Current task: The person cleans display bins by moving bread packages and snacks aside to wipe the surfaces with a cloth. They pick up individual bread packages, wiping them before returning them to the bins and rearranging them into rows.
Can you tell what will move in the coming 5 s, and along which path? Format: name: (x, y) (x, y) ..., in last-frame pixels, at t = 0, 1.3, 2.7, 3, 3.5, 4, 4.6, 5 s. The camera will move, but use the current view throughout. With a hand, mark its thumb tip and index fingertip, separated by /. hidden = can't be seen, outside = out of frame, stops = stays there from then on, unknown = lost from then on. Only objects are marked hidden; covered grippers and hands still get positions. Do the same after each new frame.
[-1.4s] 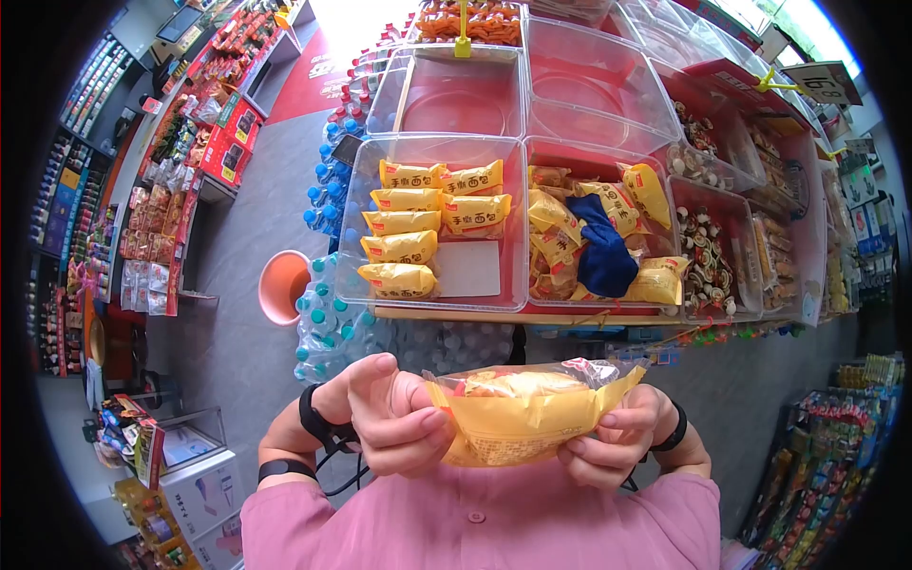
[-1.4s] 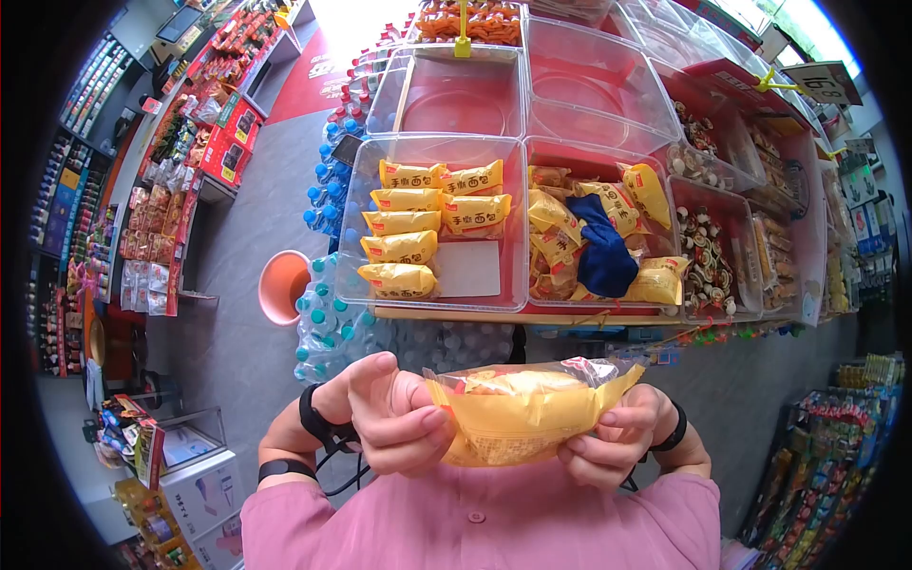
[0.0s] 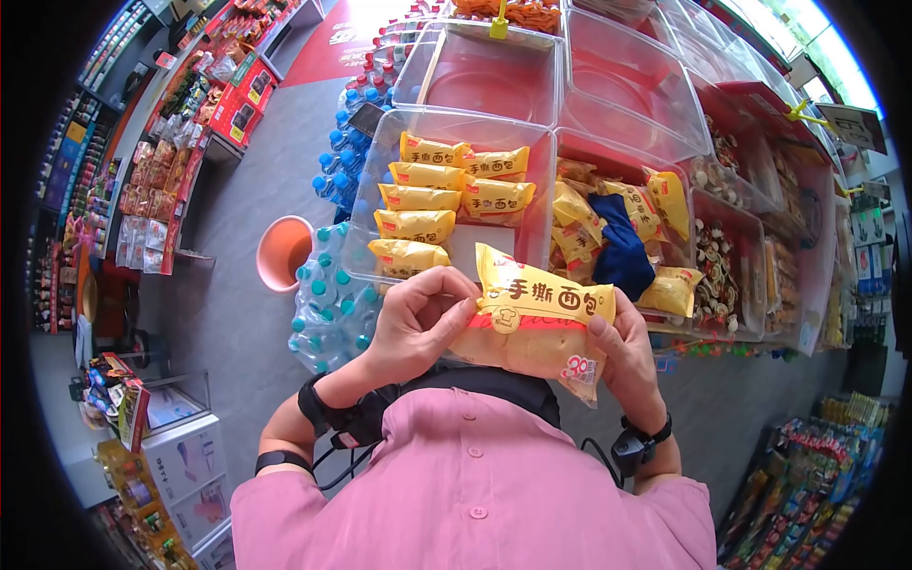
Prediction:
yellow bread package: (539, 322) (538, 312) (490, 217) stops
yellow bread package: (574, 207) (574, 207) (574, 207) (585, 200) (608, 185) (545, 282) (545, 316) (538, 298)
left hand: (471, 307)/(471, 308) (470, 315)/(473, 309) (429, 264)/(423, 243) (426, 263)/(422, 244) (436, 254)/(431, 233) (477, 308)/(488, 274) (470, 348)/(469, 292) (470, 336)/(451, 322)

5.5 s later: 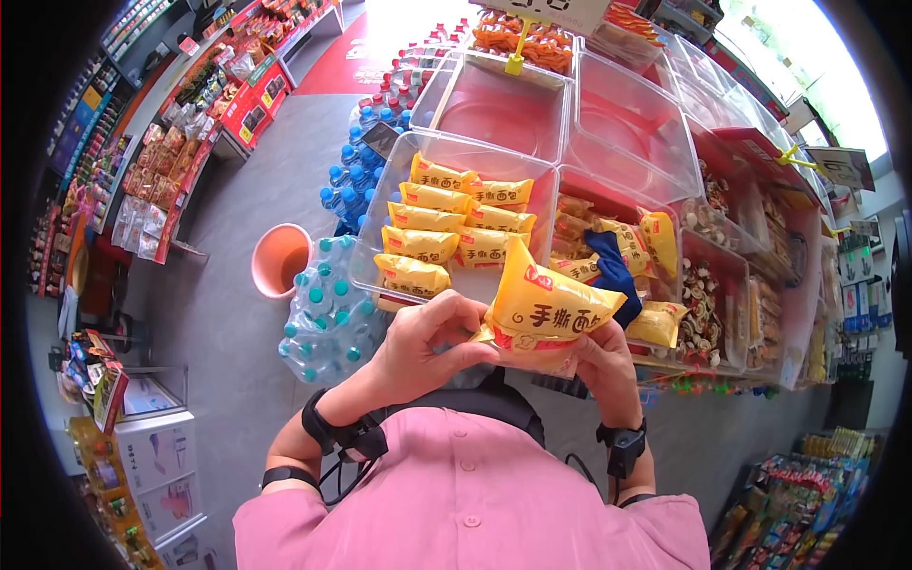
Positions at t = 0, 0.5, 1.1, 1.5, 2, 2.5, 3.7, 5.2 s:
yellow bread package: (549, 313) (522, 302) (478, 300) (488, 393) (339, 457) (396, 444) (406, 506) (536, 500)
dark blue cloth: (614, 276) (614, 276) (609, 279) (558, 373) (411, 474) (473, 475) (398, 509) (539, 517)
left hand: (487, 346)/(476, 328) (448, 280)/(453, 288) (428, 278)/(428, 286) (457, 382)/(452, 385) (390, 456)/(383, 459) (355, 367)/(368, 390) (463, 491)/(451, 491) (530, 517)/(544, 497)
right hand: (580, 339)/(566, 301) (547, 344)/(547, 302) (631, 307)/(635, 285) (558, 405)/(577, 384) (404, 482)/(398, 455) (459, 502)/(474, 457) (391, 518)/(429, 489) (549, 524)/(572, 514)

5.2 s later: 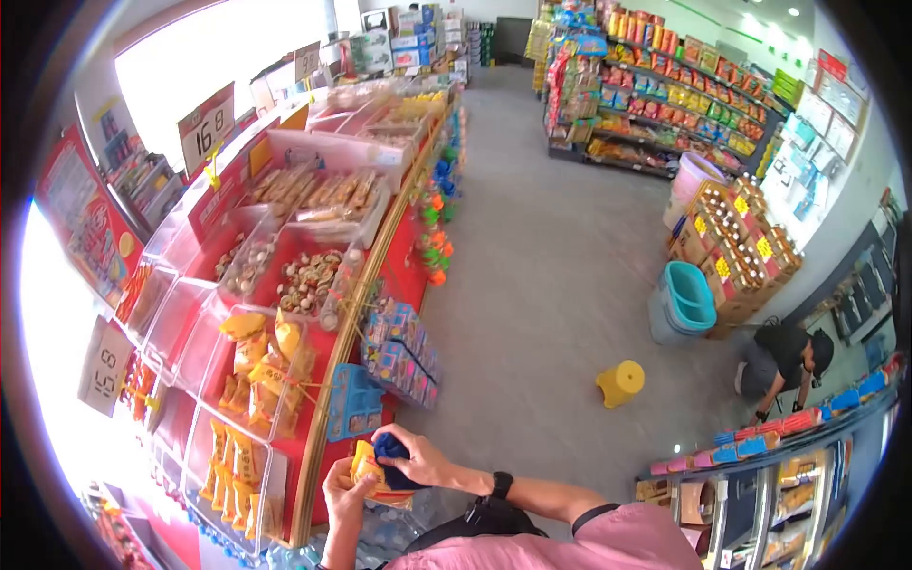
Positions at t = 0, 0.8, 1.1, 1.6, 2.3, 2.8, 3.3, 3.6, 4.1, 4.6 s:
yellow bread package: (366, 466) (361, 499) (315, 514) (267, 539) (232, 472) (228, 444) (200, 462) (250, 478) (251, 468) (220, 475)
yellow bread package: (248, 356) (248, 356) (248, 356) (248, 356) (248, 356) (248, 356) (248, 356) (248, 356) (245, 360) (217, 445)
dark blue cloth: (395, 460) (399, 472) (375, 530) (284, 463) (166, 330) (192, 360) stops
left hand: (372, 475)/(359, 460) (334, 504)/(327, 500) (304, 529)/(302, 530) (252, 553)/(254, 551) (222, 492)/(219, 489) (221, 463)/(223, 461) (249, 504)/(236, 503) (247, 507)/(241, 506) (259, 481)/(247, 473) (216, 447)/(215, 446)
right hand: (377, 459)/(374, 436) (383, 462)/(369, 464) (349, 510)/(342, 510) (264, 464)/(261, 448) (163, 337)/(154, 319) (207, 399)/(182, 396) (218, 453)/(195, 446) (264, 468)/(244, 474) (249, 371)/(237, 356) (220, 427)/(196, 423)

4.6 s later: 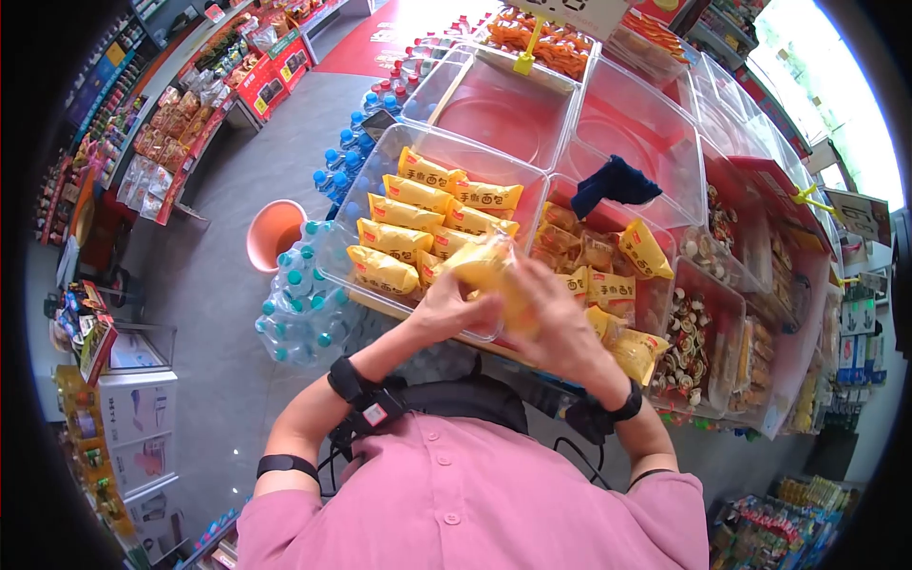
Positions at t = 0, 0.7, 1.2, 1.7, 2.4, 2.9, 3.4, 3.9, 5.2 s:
yellow bread package: (493, 279) (437, 346) (458, 339) (425, 152) stops
yellow bread package: (646, 251) (646, 251) (646, 251) (646, 251) (646, 251) (576, 209) (475, 180) (501, 187) (501, 187)
yellow bread package: (573, 285) (573, 285) (573, 285) (573, 285) (573, 285) (573, 285) (573, 285) (564, 284) (467, 304)
dark blue cloth: (614, 185) (614, 185) (614, 185) (614, 185) (614, 185) (614, 185) (614, 185) (614, 185) (549, 283)
left hand: (491, 291)/(491, 265) (453, 326)/(455, 292) (446, 343)/(453, 308) (417, 276)/(406, 231) (420, 282)/(407, 230) (418, 279)/(405, 233) (421, 280)/(405, 233) (422, 281)/(404, 232) (434, 302)/(465, 285)
right hand: (527, 311)/(533, 260) (464, 353)/(458, 259) (483, 363)/(475, 312) (437, 170)/(442, 136) (536, 198)/(544, 176) (584, 225)/(596, 196) (491, 194)/(499, 161) (560, 294)/(565, 261) (575, 318)/(575, 282)

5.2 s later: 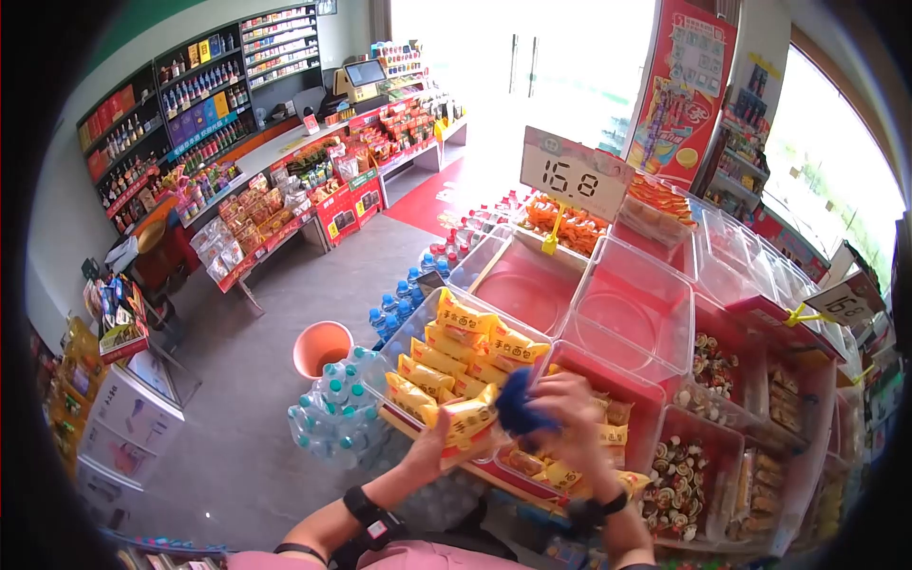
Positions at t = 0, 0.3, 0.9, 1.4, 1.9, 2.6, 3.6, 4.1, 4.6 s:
yellow bread package: (467, 423) (410, 464) (320, 515) (335, 494) (320, 497) (289, 469) (306, 468) (418, 444) (480, 402)
dark blue cloth: (522, 406) (428, 436) (347, 489) (362, 514) (330, 499) (284, 500) (299, 506) (439, 470) (544, 412)
left hand: (443, 413)/(469, 410) (409, 454)/(422, 442) (299, 501)/(319, 493) (306, 486)/(313, 461) (308, 496)/(316, 454) (268, 451)/(296, 447) (289, 449)/(313, 453) (383, 435)/(399, 414) (466, 409)/(484, 366)
right hand: (534, 428)/(532, 401) (435, 437)/(441, 415) (360, 483)/(357, 472) (339, 525)/(360, 492) (323, 504)/(339, 470) (290, 526)/(286, 495) (304, 537)/(290, 509) (417, 475)/(440, 441) (541, 407)/(543, 394)

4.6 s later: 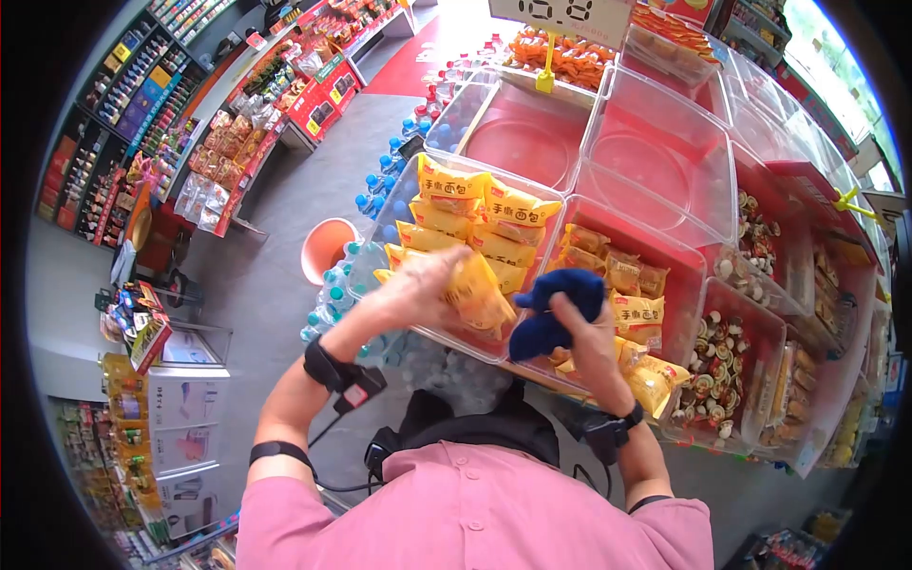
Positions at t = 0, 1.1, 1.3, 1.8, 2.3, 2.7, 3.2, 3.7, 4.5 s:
yellow bread package: (477, 295) (437, 205) stops
yellow bread package: (600, 356) (600, 356) (600, 356) (572, 324) (532, 278) (528, 280) (485, 320) (509, 247) (509, 238)
dark blue cloth: (556, 311) (670, 439) (681, 437) (603, 310) (598, 280) (572, 281) (493, 293) (609, 302) (699, 407)
left hand: (459, 311)/(472, 250) (449, 218)/(469, 187) (582, 334)/(603, 290) (592, 313)/(596, 297) (506, 279)/(514, 258) (488, 269)/(496, 252) (475, 276)/(498, 268) (500, 286)/(515, 225) (493, 270)/(516, 235)
right hand: (552, 303)/(552, 283) (707, 453)/(698, 428) (711, 460)/(708, 432) (581, 354)/(598, 313) (602, 278)/(598, 253) (534, 294)/(555, 264) (502, 315)/(505, 277) (636, 291)/(625, 280) (734, 422)/(725, 392)

